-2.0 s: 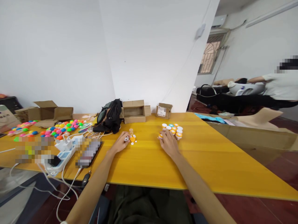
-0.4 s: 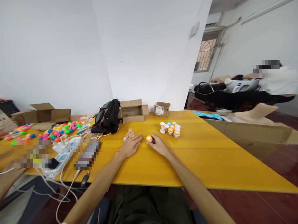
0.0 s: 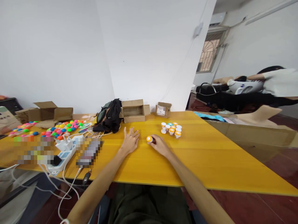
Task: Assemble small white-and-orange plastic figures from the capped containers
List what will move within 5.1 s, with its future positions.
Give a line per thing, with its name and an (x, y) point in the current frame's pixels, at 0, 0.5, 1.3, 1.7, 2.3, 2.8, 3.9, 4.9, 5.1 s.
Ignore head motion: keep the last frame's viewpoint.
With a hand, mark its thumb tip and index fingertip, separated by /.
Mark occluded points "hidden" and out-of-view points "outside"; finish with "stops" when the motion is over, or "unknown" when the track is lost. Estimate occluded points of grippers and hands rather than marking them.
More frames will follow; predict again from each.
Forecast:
left hand: (137, 140)/(142, 137) (146, 142)/(155, 134) (150, 145)/(150, 140) (150, 146)/(149, 138) (138, 137)/(136, 132) (136, 133)/(135, 130) (129, 128)/(131, 127) (127, 135)/(130, 133) (126, 135)/(130, 133)

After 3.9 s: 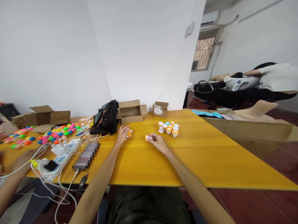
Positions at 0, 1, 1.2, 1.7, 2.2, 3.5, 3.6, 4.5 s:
white-and-orange plastic toy body: (148, 138) (148, 139) (148, 140) (145, 141) stops
left hand: (128, 129)/(130, 128) (126, 137)/(128, 134) (125, 136)/(128, 134) (145, 147)/(145, 141) (144, 145)/(144, 141) (146, 144)/(143, 141) (146, 145)/(144, 141) (144, 145)/(143, 141)
right hand: (146, 139)/(146, 139) (146, 141)/(146, 140) (145, 143)/(146, 140) (142, 144)/(144, 141) (142, 139)/(143, 138) (142, 142)/(142, 139) (142, 141)/(144, 141) (147, 136)/(146, 133)

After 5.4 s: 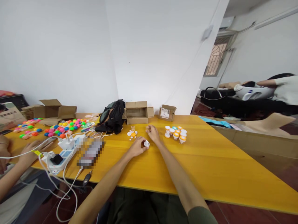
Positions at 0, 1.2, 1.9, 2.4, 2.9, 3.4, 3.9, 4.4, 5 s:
left hand: (147, 148)/(147, 145) (148, 143)/(147, 139) (147, 141)/(147, 140) (148, 146)/(148, 142) (148, 147)/(148, 144) (149, 148)/(148, 144) (148, 146)/(146, 142) (144, 145)/(144, 141) (143, 144)/(144, 141)
right hand: (146, 131)/(145, 128) (146, 140)/(146, 138) (146, 139)/(144, 141) (145, 142)/(146, 142) (146, 144)/(146, 144) (146, 145)/(146, 144) (146, 141)/(148, 141) (148, 140)/(148, 138) (149, 140)/(146, 137)

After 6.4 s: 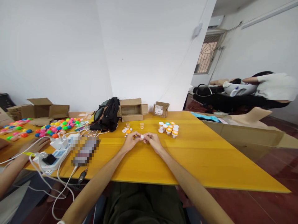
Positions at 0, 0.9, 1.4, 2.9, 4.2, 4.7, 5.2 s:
small white plastic insert: (142, 137) (144, 133) (145, 133) (147, 133) (146, 132) (143, 134) (143, 134)
left hand: (143, 138)/(143, 138) (138, 134)/(140, 132) (140, 133)/(142, 133) (146, 134)/(145, 133) (145, 136)/(146, 136) (144, 145)/(144, 133) (141, 143)/(140, 139)

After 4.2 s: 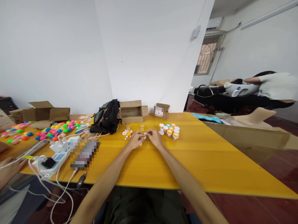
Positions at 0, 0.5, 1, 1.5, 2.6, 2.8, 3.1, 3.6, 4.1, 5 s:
white-and-orange plastic toy body: hidden (139, 142) (140, 141) (140, 138) (142, 136) (142, 136) (142, 137) (142, 138) (140, 135) (139, 135)
left hand: (145, 138)/(146, 138) (145, 147)/(144, 135) (142, 146)/(140, 141) (143, 142)/(141, 137) (145, 138)/(143, 135) (145, 139)/(143, 135) (145, 140)/(144, 136) (144, 141)/(144, 136) (141, 136)/(142, 133) (140, 134)/(142, 133)

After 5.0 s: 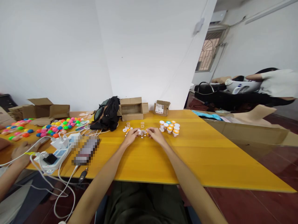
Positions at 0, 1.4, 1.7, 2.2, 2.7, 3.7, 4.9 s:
left hand: (140, 131)/(142, 130) (140, 128)/(139, 133) (141, 130)/(141, 133) (141, 134)/(143, 130) (140, 137)/(141, 136) (143, 137)/(146, 137) (145, 136)/(145, 136)
right hand: (144, 130)/(145, 133) (145, 131)/(147, 134) (144, 131)/(148, 135) (144, 132)/(148, 135) (144, 132)/(148, 135) (146, 132)/(147, 130) (142, 136)/(145, 134)

